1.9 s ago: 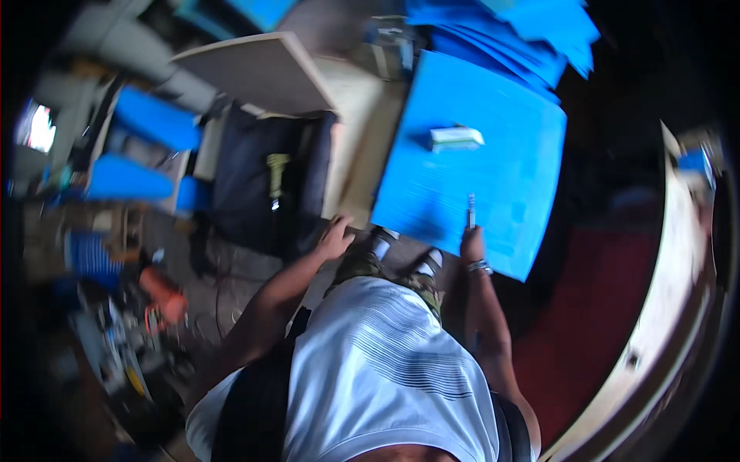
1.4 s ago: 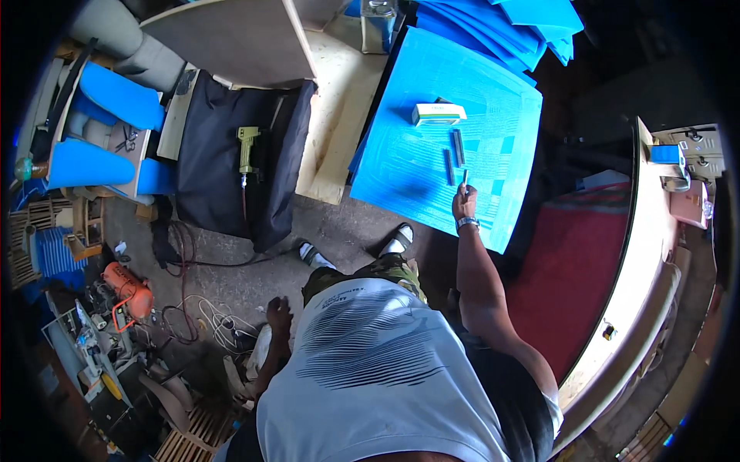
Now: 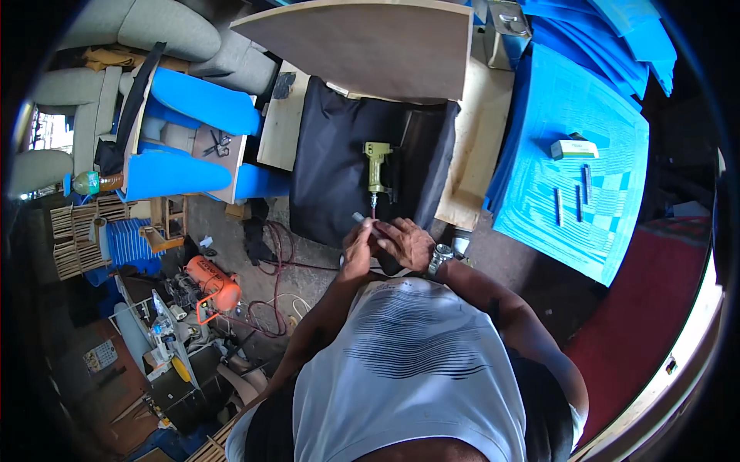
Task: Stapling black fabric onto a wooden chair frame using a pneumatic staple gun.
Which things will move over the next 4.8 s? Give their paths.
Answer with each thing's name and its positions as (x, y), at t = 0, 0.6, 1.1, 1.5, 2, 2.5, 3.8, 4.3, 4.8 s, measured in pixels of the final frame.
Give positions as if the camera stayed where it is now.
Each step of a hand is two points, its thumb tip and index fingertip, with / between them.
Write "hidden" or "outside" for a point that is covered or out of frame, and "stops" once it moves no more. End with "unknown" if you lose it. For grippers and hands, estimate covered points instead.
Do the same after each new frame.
strip of metal staples: (368, 224) (265, 239) (321, 235) (337, 303) (370, 407) (388, 428) hidden hidden hidden
green pneumatic staple gun: (377, 164) (392, 157) (383, 238) (444, 329) (458, 382) (448, 368) (355, 258) (381, 147) (391, 115)
left hand: (366, 222)/(375, 221) (272, 242)/(272, 242) (323, 251)/(324, 232) (396, 343)/(387, 323) (370, 407)/(375, 408) (391, 431)/(387, 425) (310, 256)/(324, 249) (371, 158)/(378, 149) (405, 136)/(413, 131)
right hand: (386, 240)/(384, 219) (366, 167)/(383, 167) (358, 245)/(361, 244) (431, 366)/(426, 349) (459, 426)/(459, 400) (451, 415)/(436, 386) (283, 281)/(291, 271) (340, 155)/(367, 143) (370, 126)/(397, 118)

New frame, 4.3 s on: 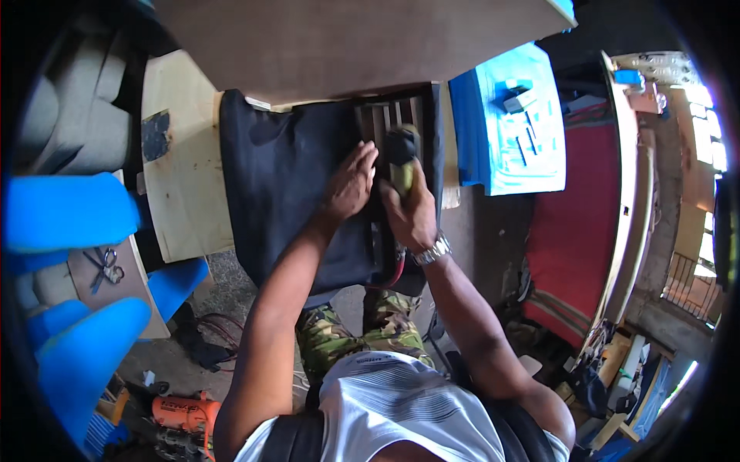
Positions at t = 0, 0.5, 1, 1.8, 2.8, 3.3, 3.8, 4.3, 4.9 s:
green pneumatic staple gun: (402, 157) (362, 112) (372, 103) (366, 170) (380, 104) (385, 99) (391, 99) (394, 103) (385, 98)
black fabric sheet: (324, 191) (306, 202) (317, 191) (321, 191) (330, 189) (318, 195) (303, 186) stops
left hand: (372, 176)/(375, 161) (367, 136)/(369, 127) (377, 125)/(378, 112) (328, 106)/(323, 100) (333, 96)/(327, 97) (305, 111)/(293, 107) (214, 117)/(213, 99) (210, 116)/(205, 100) (217, 103)/(210, 109)
right hand: (385, 187)/(409, 156) (360, 135)/(386, 116) (364, 123)/(390, 109) (361, 194)/(372, 170) (379, 100)/(373, 119) (381, 100)/(377, 123) (387, 100)/(381, 127) (389, 103)/(383, 128) (378, 101)/(374, 120)

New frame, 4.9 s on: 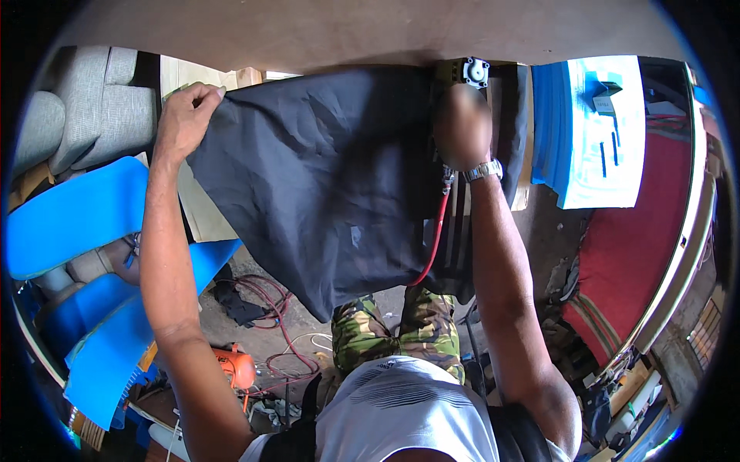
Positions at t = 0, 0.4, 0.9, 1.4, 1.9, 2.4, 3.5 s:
green pneumatic staple gun: (462, 83) (453, 84) (447, 112) (434, 89) (408, 87) (378, 81) (383, 103)
black fabric sheet: (347, 179) (340, 181) (347, 185) (349, 183) (344, 184) (343, 185) (363, 187)
left hand: (219, 89)/(214, 94) (221, 82)/(213, 93) (223, 83)/(214, 92) (224, 83)/(215, 91) (226, 79)/(218, 88) (232, 73)/(224, 82) (282, 113)/(271, 110)
right hand: (453, 87)/(444, 109) (446, 89)/(436, 115) (425, 118)/(425, 137) (428, 94)/(419, 120) (400, 89)/(399, 111) (369, 84)/(372, 106) (401, 95)/(370, 114)

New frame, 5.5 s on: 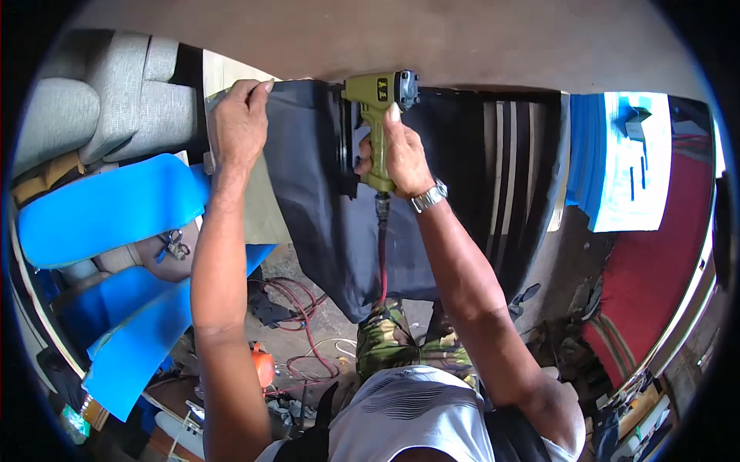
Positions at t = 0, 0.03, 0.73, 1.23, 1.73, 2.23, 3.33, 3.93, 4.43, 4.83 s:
green pneumatic staple gun: (377, 115) (374, 115) (262, 105) (411, 320) (542, 344) (540, 197) hidden (616, 418) hidden hidden
wooden chair frame: (422, 75) (422, 75) (422, 75) (422, 75) (422, 75) (422, 75) (434, 264) (438, 176) (421, 179) (422, 163)
black fabric sheet: (376, 202) (376, 200) (376, 200) (412, 217) (412, 217) (412, 217) (443, 434) (498, 416) (478, 442) (533, 446)
left hand: (267, 83)/(258, 87) (265, 83)/(258, 86) (261, 91)/(262, 93) (289, 202)/(270, 182) (333, 355)/(330, 350) (338, 326)/(308, 315) outside outside outside outside
right hand: (391, 104)/(362, 128) (389, 107)/(363, 129) (277, 115)/(313, 133) (409, 340)/(434, 324) (523, 348)/(537, 334) (532, 216)/(547, 194) (597, 412)/(619, 377) unknown

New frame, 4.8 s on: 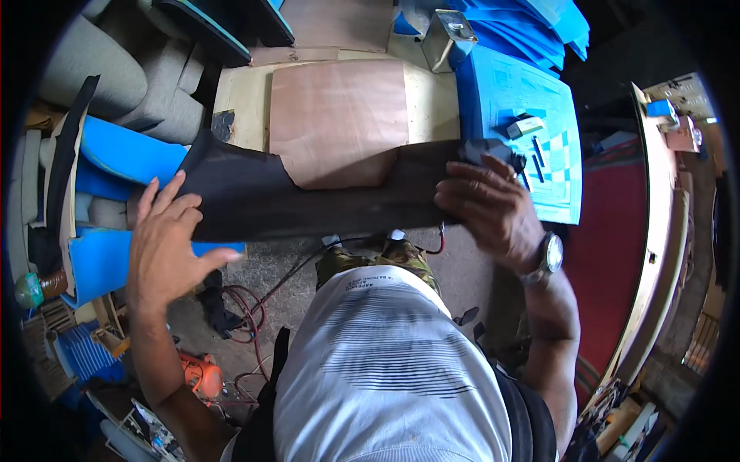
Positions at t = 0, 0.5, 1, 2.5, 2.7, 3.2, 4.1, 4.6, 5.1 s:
green pneumatic staple gun: hidden hidden hidden hidden hidden hidden (538, 274) (503, 288) (541, 296)
black fabric sheet: (330, 206) (357, 151) (347, 141) (386, 186) (377, 192) (412, 187) (358, 212) (331, 215) (340, 209)
left hand: (228, 256)/(202, 214) (417, 208)/(424, 181) (425, 194)/(424, 181) (443, 231)/(445, 226) (443, 229)/(447, 227) (441, 225)/(443, 225) (436, 245)/(450, 244) (438, 255)/(440, 260) (441, 252)/(452, 253)
right hand: (458, 211)/(444, 196) (463, 195)/(443, 177) (450, 183)/(445, 167) (470, 236)/(466, 217) (467, 238)/(463, 219) (463, 164)/(458, 162) (528, 307)/(519, 297) (492, 325)/(494, 326) (525, 317)/(523, 317)

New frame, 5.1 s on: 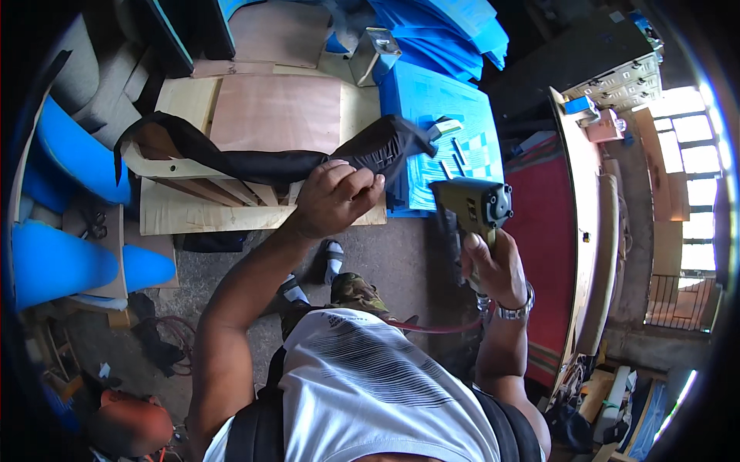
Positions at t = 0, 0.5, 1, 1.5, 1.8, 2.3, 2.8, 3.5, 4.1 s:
black fabric sheet: (277, 164) (368, 126) (319, 129) (114, 150) (113, 152) (145, 126) (182, 124) (159, 150) (142, 178)
left hand: (371, 187)/(381, 182) (398, 174)/(409, 153) (179, 120)/(203, 92) (70, 168)/(76, 161) (75, 182)/(76, 173) (97, 162)/(100, 157) (127, 174)/(135, 154) (117, 178)/(122, 165) (100, 188)/(108, 185)
right hand: (465, 231)/(463, 243) (351, 192)/(349, 182) (416, 169)/(420, 161) (190, 181)/(200, 150) (69, 201)/(67, 177) (111, 163)/(112, 153) (139, 164)/(147, 153) (124, 184)/(123, 172) (129, 183)/(126, 181)

